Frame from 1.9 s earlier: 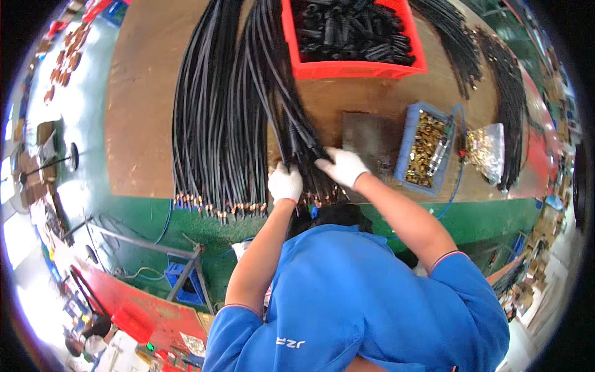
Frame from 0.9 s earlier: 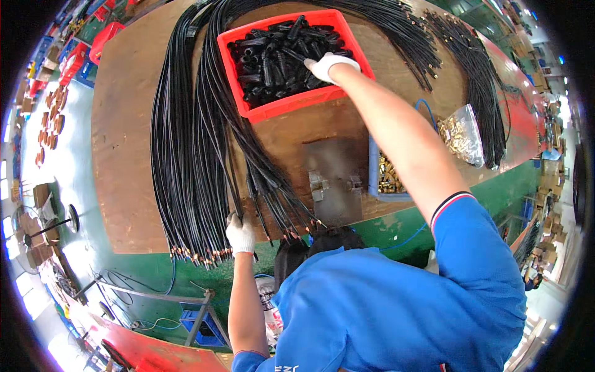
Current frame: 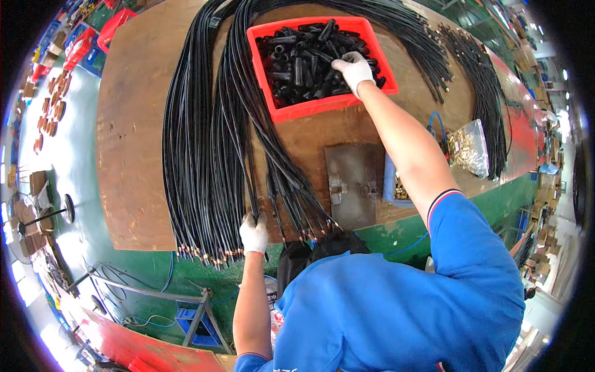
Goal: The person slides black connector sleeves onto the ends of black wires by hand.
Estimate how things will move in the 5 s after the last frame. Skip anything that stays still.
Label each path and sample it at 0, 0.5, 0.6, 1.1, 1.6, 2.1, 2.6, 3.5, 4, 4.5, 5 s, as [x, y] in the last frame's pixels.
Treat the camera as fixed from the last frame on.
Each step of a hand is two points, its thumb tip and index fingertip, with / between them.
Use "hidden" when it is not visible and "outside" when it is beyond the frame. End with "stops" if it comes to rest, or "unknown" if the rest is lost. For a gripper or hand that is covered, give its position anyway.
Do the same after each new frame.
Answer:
small bunch of black wires: [250, 181] [250, 183] [252, 183] [265, 175] [246, 179] [256, 183] [265, 189] [271, 187] [271, 184] [263, 187] [269, 184]
handful of black connector sleeves: [346, 61] [356, 70] [356, 89] [308, 198] [277, 206] [303, 227] [324, 231] [354, 263] [323, 227] [303, 203] [334, 222]
left hand: [264, 215]/[261, 214] [263, 213]/[265, 218] [270, 210]/[271, 217] [294, 199]/[291, 193] [269, 210]/[270, 204] [268, 203]/[277, 205] [282, 213]/[285, 210] [295, 208]/[296, 207] [299, 205]/[299, 207] [288, 208]/[290, 203] [288, 206]/[293, 204]
right hand: [334, 63]/[343, 58] [356, 49]/[354, 49] [354, 64]/[351, 64] [293, 182]/[291, 176] [282, 215]/[275, 199] [286, 225]/[285, 216] [301, 230]/[303, 223] [330, 267]/[333, 255] [302, 221]/[304, 221] [279, 196]/[285, 188] [310, 218]/[315, 206]

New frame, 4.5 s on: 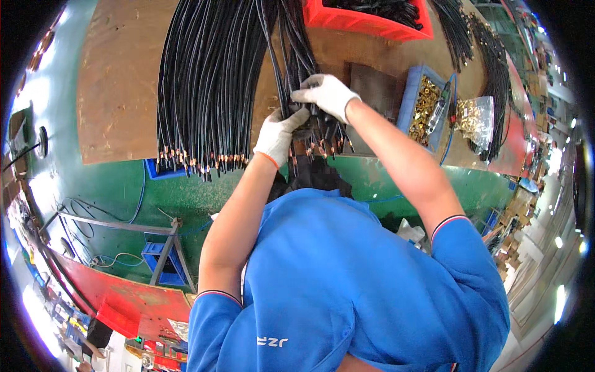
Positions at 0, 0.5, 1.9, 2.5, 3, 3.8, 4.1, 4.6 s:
small bunch of black wires: [281, 84] [286, 84] [278, 82] [298, 76] [295, 76] [301, 62] [303, 62] [303, 70]
handful of black connector sleeves: [321, 112] [349, 140] [329, 102] [325, 117] [325, 122] [357, 166] [354, 168] [335, 156]
left hand: [307, 110]/[307, 108] [304, 111]/[307, 112] [286, 101]/[292, 112] [319, 102]/[321, 107] [309, 102]/[311, 104] [318, 80]/[328, 92] [319, 81]/[329, 92] [320, 93]/[327, 103]
right hand: [297, 97]/[302, 93] [326, 128]/[328, 120] [303, 88]/[307, 96] [317, 88]/[314, 83] [316, 91]/[309, 94] [369, 182]/[356, 179] [366, 185]/[352, 185] [344, 170]/[330, 164]

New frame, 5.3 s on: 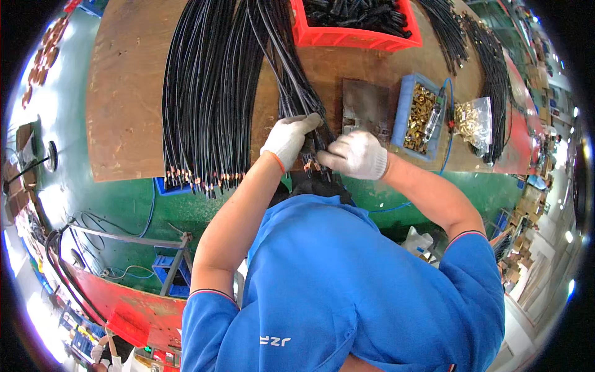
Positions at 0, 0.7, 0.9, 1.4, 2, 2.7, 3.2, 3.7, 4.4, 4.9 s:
bunch of copper-tipped black wires: hidden hidden hidden hidden hidden [245, 102] [240, 96] [245, 93] [259, 99] [270, 116]
handful of black connector sleeves: [325, 153] [335, 95] [327, 111] [319, 130] [320, 165] [349, 184] [358, 176] [351, 169] [307, 178] [301, 210]
left hand: [318, 115]/[321, 122] [318, 143]/[299, 133] [315, 127]/[315, 117] [301, 133]/[288, 129] [258, 134]/[236, 123] [261, 128]/[227, 120] [249, 125]/[225, 126] [258, 125]/[239, 125] [270, 120]/[274, 122] [282, 136]/[286, 137]
right hand: [335, 166]/[322, 159] [327, 64]/[325, 58] [326, 72]/[326, 66] [312, 109]/[310, 102] [310, 145]/[307, 149] [342, 163]/[338, 168] [351, 152]/[346, 159] [347, 142]/[336, 151] [298, 171]/[297, 162] [293, 211]/[295, 194]

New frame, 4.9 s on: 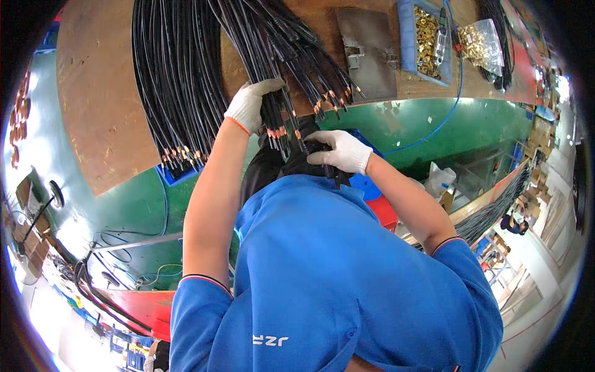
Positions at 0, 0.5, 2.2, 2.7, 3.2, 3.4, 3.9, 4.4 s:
bunch of copper-tipped black wires: [260, 63] [260, 65] [257, 60] [259, 60] [245, 58] [248, 61] [257, 64] [262, 61]
handful of black connector sleeves: [321, 158] [325, 167] [324, 150] [315, 131] [270, 70] [278, 82] [312, 123] [316, 139]
left hand: [280, 81]/[285, 82] [282, 82]/[284, 80] [279, 81]/[281, 81] [283, 80]/[285, 78] [263, 80]/[273, 79] [262, 80]/[273, 80] [276, 85]/[283, 85] [283, 81]/[283, 78]
right hand: [311, 161]/[309, 142] [311, 167]/[308, 152] [321, 156]/[317, 138] [308, 126]/[306, 116] [262, 60]/[262, 44] [274, 69]/[283, 43] [309, 129]/[305, 114] [316, 154]/[312, 136]

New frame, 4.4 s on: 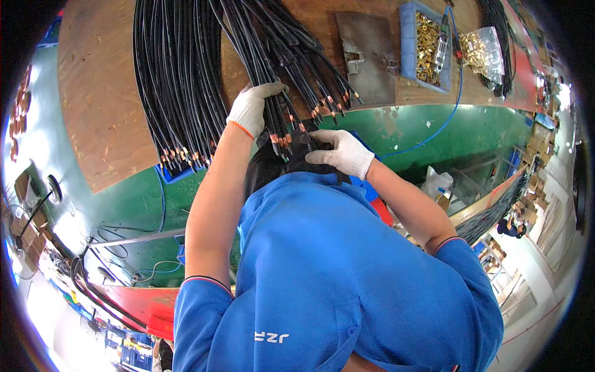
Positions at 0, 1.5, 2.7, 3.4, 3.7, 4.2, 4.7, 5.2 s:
bunch of copper-tipped black wires: [260, 65] [235, 75] [235, 73] [250, 54] [253, 56] [256, 63] [254, 63] [253, 68]
handful of black connector sleeves: hidden hidden outside [289, 57] [318, 50] [301, 71] [299, 78] [331, 123]
left hand: [281, 86]/[281, 83] [259, 104]/[257, 101] [259, 102]/[262, 102] [270, 75]/[279, 80] [282, 78]/[287, 74] [287, 86]/[283, 72] [284, 88]/[281, 79] [276, 92]/[279, 91]
right hand: [311, 159]/[308, 141] outside outside [296, 61]/[279, 42] [313, 51]/[324, 30] [290, 83]/[285, 73] [292, 93]/[282, 87] [336, 146]/[320, 126]

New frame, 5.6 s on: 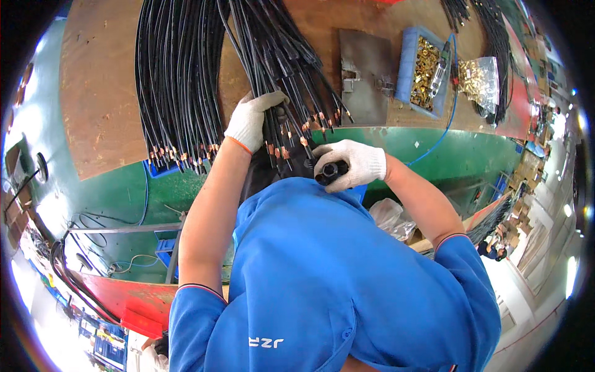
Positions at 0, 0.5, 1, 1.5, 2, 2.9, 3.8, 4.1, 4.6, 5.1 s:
bunch of copper-tipped black wires: [260, 73] [262, 75] [239, 76] [251, 75] [256, 74] [260, 73] [255, 77] [251, 75] [253, 75] [258, 73]
handful of black connector sleeves: [330, 170] [315, 148] [277, 66] [312, 144] [314, 161] [301, 126] [291, 105] [290, 107] [313, 149] [316, 164]
left hand: [281, 94]/[283, 92] [287, 98]/[286, 92] [253, 100]/[258, 100] [269, 95]/[275, 96] [280, 94]/[279, 96] [280, 92]/[281, 96] [278, 98]/[278, 96] [268, 94]/[275, 94] [273, 96]/[275, 92] [280, 92]/[280, 89]
right hand: [335, 193]/[321, 173] [314, 165]/[304, 153] [259, 67]/[260, 68] [309, 159]/[306, 146] [313, 177]/[308, 160] [290, 127]/[286, 124] [296, 113]/[293, 90] [286, 89]/[281, 86] [308, 163]/[303, 143] [311, 177]/[307, 163]

